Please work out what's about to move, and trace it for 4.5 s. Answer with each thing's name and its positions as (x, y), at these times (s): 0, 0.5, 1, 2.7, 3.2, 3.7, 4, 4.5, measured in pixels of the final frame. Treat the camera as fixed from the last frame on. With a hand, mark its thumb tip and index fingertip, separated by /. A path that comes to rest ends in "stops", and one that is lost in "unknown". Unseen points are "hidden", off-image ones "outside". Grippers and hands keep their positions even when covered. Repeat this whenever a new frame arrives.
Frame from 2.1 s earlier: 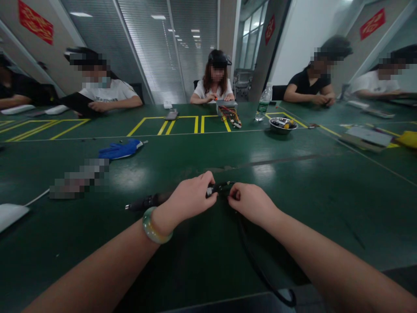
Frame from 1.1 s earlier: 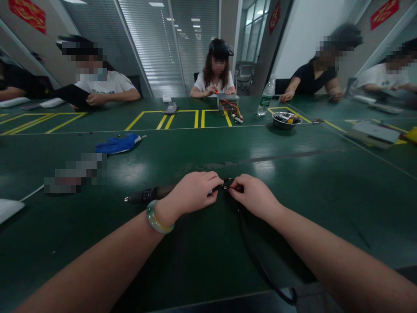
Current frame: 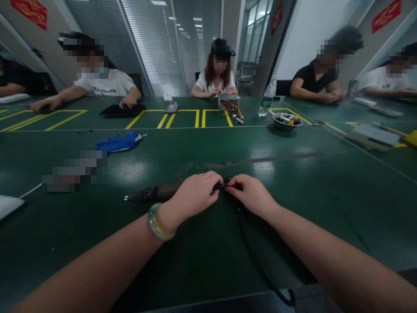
black corded electric screwdriver: (176, 190) (173, 191) (166, 193) (310, 148) (310, 148) (273, 152) (148, 183) (148, 183)
left hand: (218, 191)/(222, 184) (218, 191)/(221, 185) (221, 193)/(227, 188) (224, 224)/(227, 225) (225, 220)/(228, 221) (225, 221)/(228, 221) (223, 223)/(227, 223) (210, 174)/(215, 162)

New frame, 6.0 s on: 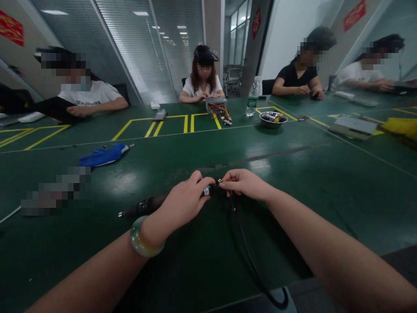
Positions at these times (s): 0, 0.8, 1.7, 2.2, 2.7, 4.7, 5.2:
black corded electric screwdriver: (171, 201) (161, 199) (150, 199) (141, 202) (139, 205) (301, 177) (301, 177)
left hand: (207, 196)/(211, 184) (205, 193)/(207, 183) (207, 191)/(210, 187) (208, 191)/(212, 187) (206, 191)/(209, 185) (217, 219)/(226, 212) (217, 219)/(228, 211)
right hand: (220, 185)/(222, 187) (219, 191)/(218, 190) (218, 191)/(216, 191) (216, 190)/(214, 191) (216, 189)/(213, 190) unknown

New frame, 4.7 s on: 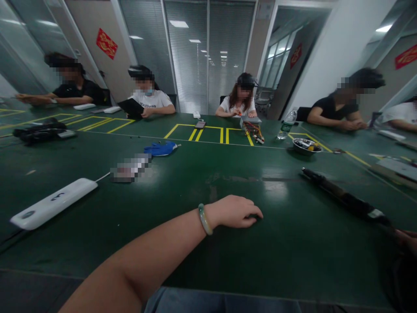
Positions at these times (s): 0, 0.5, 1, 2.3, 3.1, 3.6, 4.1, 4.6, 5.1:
black corded electric screwdriver: (340, 194) (340, 194) (340, 194) (225, 178) (243, 178) (243, 180) (245, 179) (243, 174) (245, 172)
left hand: (256, 222)/(263, 218) (256, 221)/(265, 218) (255, 221)/(264, 218) (255, 218)/(262, 217) (239, 182)/(238, 173) (239, 183)/(239, 174) (239, 182)/(237, 174) (240, 185)/(238, 173) (241, 187)/(237, 175)

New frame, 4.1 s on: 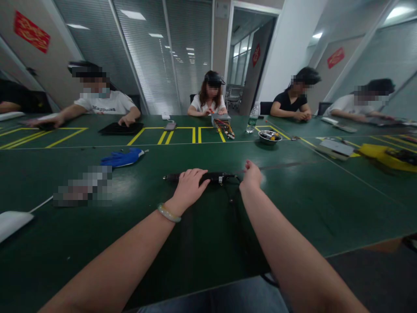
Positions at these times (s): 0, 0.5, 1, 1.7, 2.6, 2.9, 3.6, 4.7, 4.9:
black corded electric screwdriver: (194, 178) (198, 176) (198, 175) (196, 176) (194, 177) (192, 179) (192, 179) (184, 184) (187, 182)
left hand: (209, 179)/(208, 172) (211, 182)/(208, 171) (212, 185)/(208, 173) (210, 184)/(208, 173) (211, 186)/(208, 174) (210, 189)/(206, 177) (212, 188)/(205, 176) (199, 192)/(193, 183) (205, 190)/(204, 173)
right hand: (249, 163)/(245, 160) (226, 188)/(231, 189) (232, 183)/(233, 180) (232, 180)/(231, 177) (230, 181)/(230, 176) (228, 183)/(229, 178) (230, 182)/(228, 179) (227, 193)/(225, 185) (227, 192)/(224, 190)

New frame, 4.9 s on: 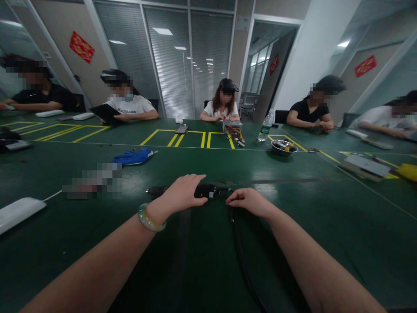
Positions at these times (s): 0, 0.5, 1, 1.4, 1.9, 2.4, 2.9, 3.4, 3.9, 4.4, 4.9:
left hand: (206, 200)/(207, 181) (218, 194)/(220, 189) stops
right hand: (230, 205)/(227, 201) (227, 203)/(230, 201) (228, 197)/(228, 199) (225, 194)/(226, 196) (228, 199)/(227, 199) (229, 196)/(227, 197) (227, 195)/(226, 196) (228, 194)/(227, 195) (227, 194)/(226, 195) (228, 192)/(226, 184) (227, 191)/(223, 185)

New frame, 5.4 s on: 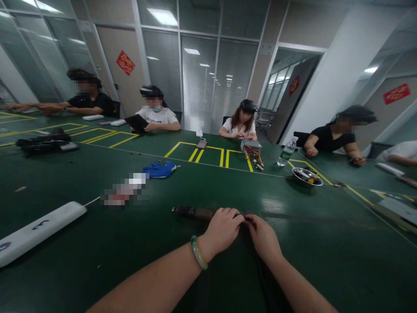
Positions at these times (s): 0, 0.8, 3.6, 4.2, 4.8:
black corded electric screwdriver: (208, 215) (209, 214) (299, 230) (211, 210) (213, 211)
left hand: (241, 226)/(244, 223) (240, 215)/(242, 210) (213, 192)/(221, 197) (230, 208)/(233, 204) (240, 221)/(235, 209)
right hand: (250, 222)/(245, 218) (250, 222)/(247, 220) (319, 254)/(320, 239) (230, 222)/(230, 206) (260, 272)/(265, 279)

